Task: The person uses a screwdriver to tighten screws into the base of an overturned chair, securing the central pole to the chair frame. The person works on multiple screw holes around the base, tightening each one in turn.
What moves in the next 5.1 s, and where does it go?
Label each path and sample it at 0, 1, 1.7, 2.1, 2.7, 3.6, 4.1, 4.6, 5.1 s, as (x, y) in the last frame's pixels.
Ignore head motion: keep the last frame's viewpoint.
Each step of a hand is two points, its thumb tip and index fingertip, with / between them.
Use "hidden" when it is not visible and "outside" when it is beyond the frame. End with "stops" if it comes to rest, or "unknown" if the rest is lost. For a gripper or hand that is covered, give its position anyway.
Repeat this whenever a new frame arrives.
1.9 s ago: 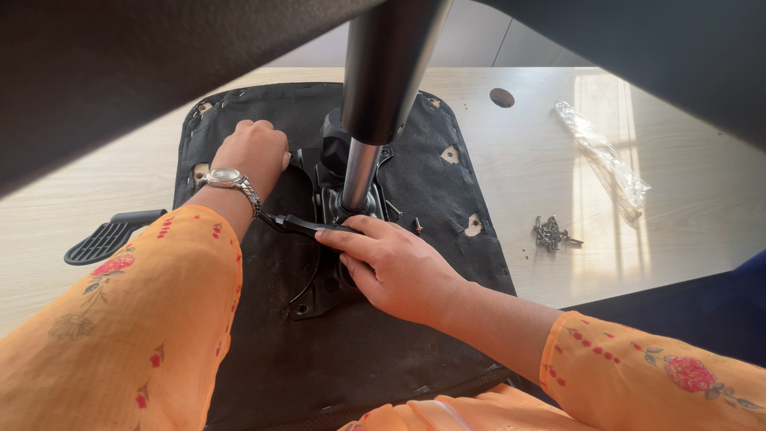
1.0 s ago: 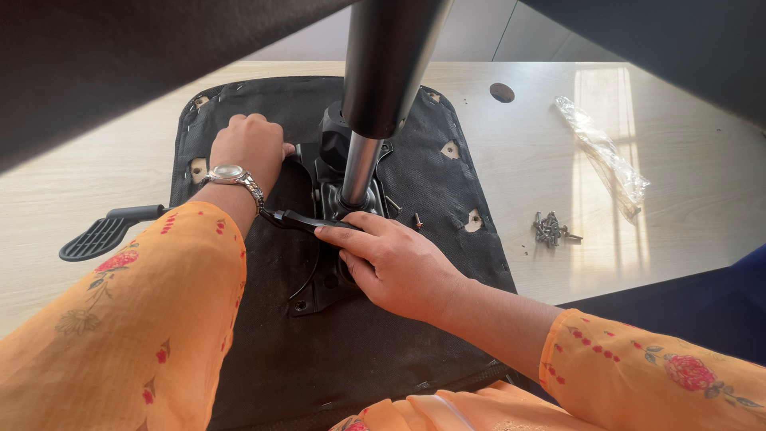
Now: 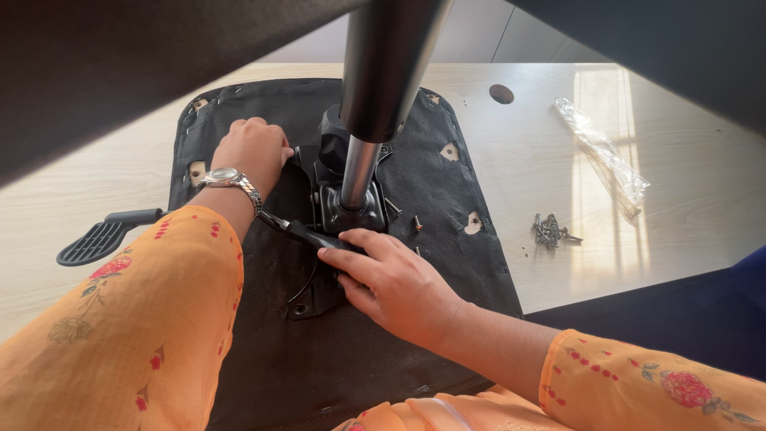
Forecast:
right hand: (345, 284)/(327, 254) (348, 298)/(330, 266) (348, 298)/(330, 267) (349, 295)/(332, 267) (350, 298)/(332, 268) (348, 298)/(332, 269) (337, 283)/(319, 251) (345, 298)/(328, 271) (345, 300)/(330, 271)

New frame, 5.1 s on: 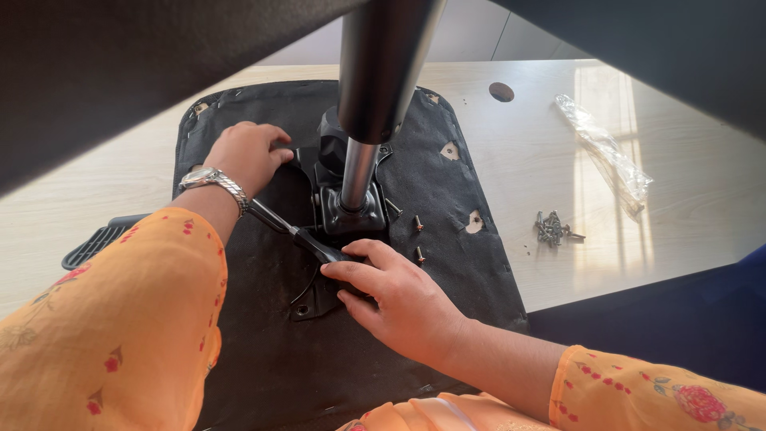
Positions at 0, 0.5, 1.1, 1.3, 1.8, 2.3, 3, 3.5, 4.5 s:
left hand: (291, 152)/(287, 141) (284, 144)/(279, 146) (293, 148)/(271, 155) (278, 158)/(275, 159) (285, 151)/(287, 148) (282, 155)/(289, 150) (288, 152)/(281, 152) (275, 147)/(282, 147) (277, 146)/(280, 136)

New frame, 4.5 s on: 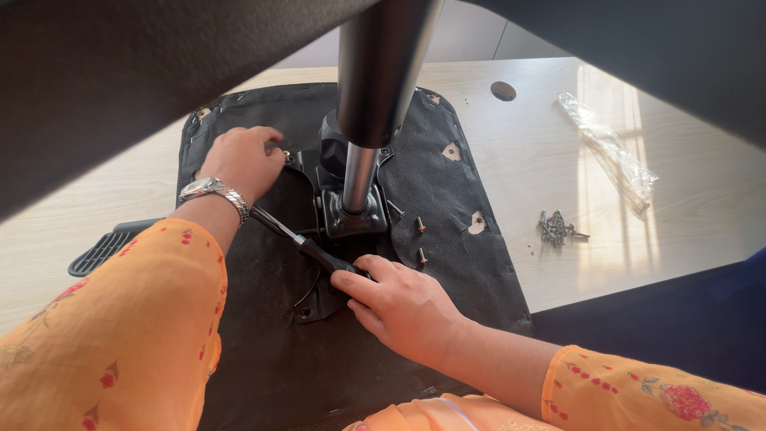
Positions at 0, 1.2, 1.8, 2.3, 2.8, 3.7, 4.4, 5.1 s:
left hand: (277, 150)/(280, 141) (284, 153)/(290, 153) (288, 150)/(292, 150) (284, 151)/(292, 146) (285, 140)/(272, 149) (291, 142)/(272, 150) (290, 157)/(277, 159) (284, 154)/(278, 150)

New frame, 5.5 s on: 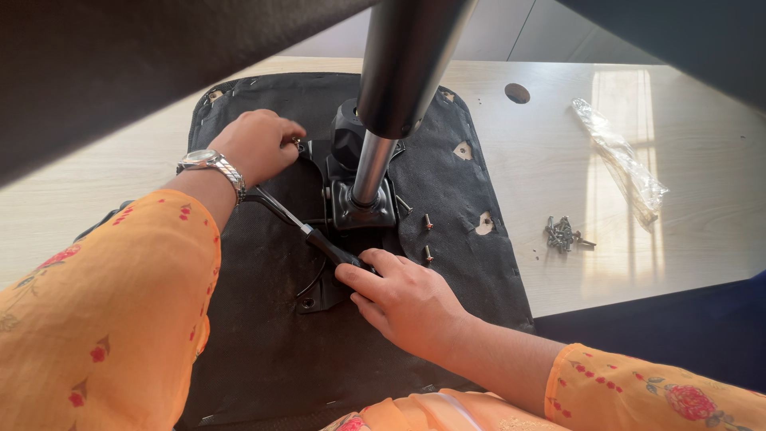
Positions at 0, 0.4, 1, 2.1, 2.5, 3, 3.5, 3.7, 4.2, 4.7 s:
black-handled screwdriver: (328, 248) (327, 249) (329, 241) (350, 239) (347, 236) (329, 212) (312, 199) (314, 196) (303, 205) (311, 210)
left hand: (294, 148)/(302, 135) (296, 134)/(278, 145) (297, 140)/(286, 142) (300, 144)/(291, 144) (300, 133)/(280, 147) (296, 145)/(292, 144) (279, 133)/(271, 137) (286, 122)/(282, 146) (285, 143)/(283, 137) (274, 121)/(259, 139)
right hand: (357, 301)/(342, 270) (356, 302)/(339, 272) (350, 286)/(339, 259) (372, 276)/(376, 235) (369, 269)/(372, 228) (354, 238)/(346, 205) (324, 239)/(305, 207) (325, 236)/(310, 205) (328, 246)/(312, 217) (336, 249)/(320, 222)

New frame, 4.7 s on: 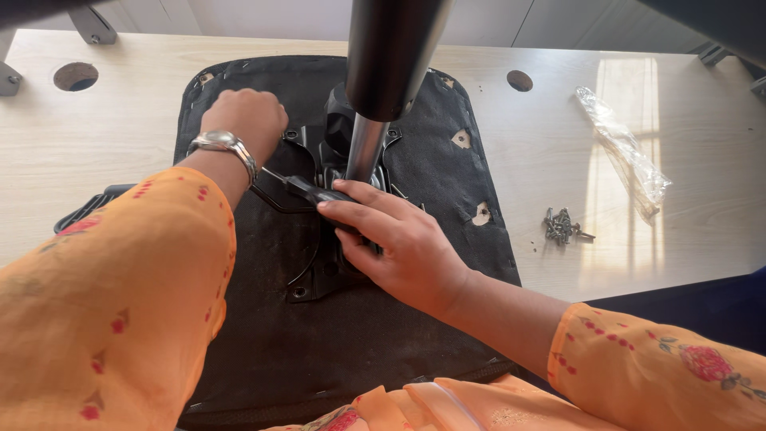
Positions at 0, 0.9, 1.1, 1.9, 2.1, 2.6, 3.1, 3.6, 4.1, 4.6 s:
black-handled screwdriver: (318, 195) (386, 192) (402, 183) (423, 232) (430, 231) (428, 231) (437, 226) (443, 222) (433, 225) (366, 236)
small metal screw: hidden hidden (272, 201) (329, 266) (323, 272) (322, 277) (344, 279) (324, 274) (316, 276) (307, 272)
left hand: (280, 107)/(264, 125) (279, 151)/(269, 137) (287, 200)/(283, 204) (339, 273)/(335, 257) (332, 280)/(325, 263) (323, 281)/(325, 267) (346, 283)/(343, 272) (328, 280)/(324, 269) (321, 278)/(315, 272) (321, 277)/(303, 273)
right hand: (343, 235)/(327, 207) (422, 195)/(426, 159) (440, 178)/(446, 136) (478, 225)/(486, 184) (488, 220)/(494, 182) (485, 212)/(486, 178) (492, 212)/(495, 178) (497, 208)/(503, 175) (486, 211)/(488, 178) (397, 223)/(394, 169)

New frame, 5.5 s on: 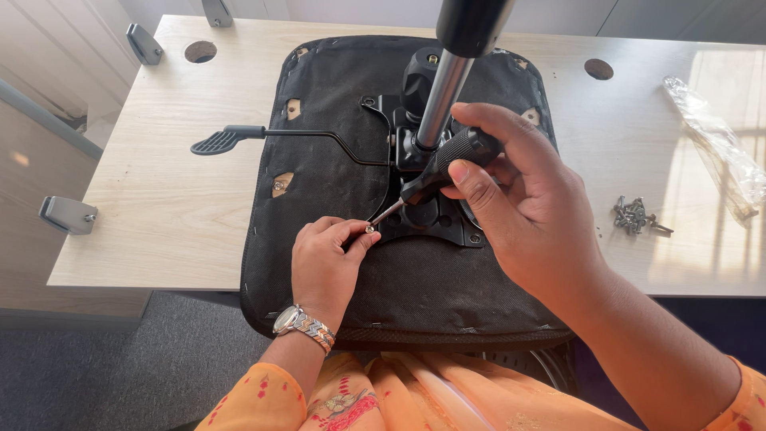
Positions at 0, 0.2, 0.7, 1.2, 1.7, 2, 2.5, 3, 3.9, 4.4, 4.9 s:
black-handled screwdriver: (431, 178) (427, 181) (420, 181) (409, 185) (410, 183) (405, 181) (379, 170) (373, 173) (370, 180) (381, 183) (375, 189)
right hand: (457, 171)/(462, 112) (444, 175)/(443, 119) (444, 173)/(445, 116) (431, 179)/(430, 114) (430, 176)/(431, 111) (419, 178)/(417, 111) (370, 191)/(363, 118) (358, 191)/(342, 134) (353, 211)/(342, 144) (350, 208)/(356, 149) (364, 214)/(336, 162)

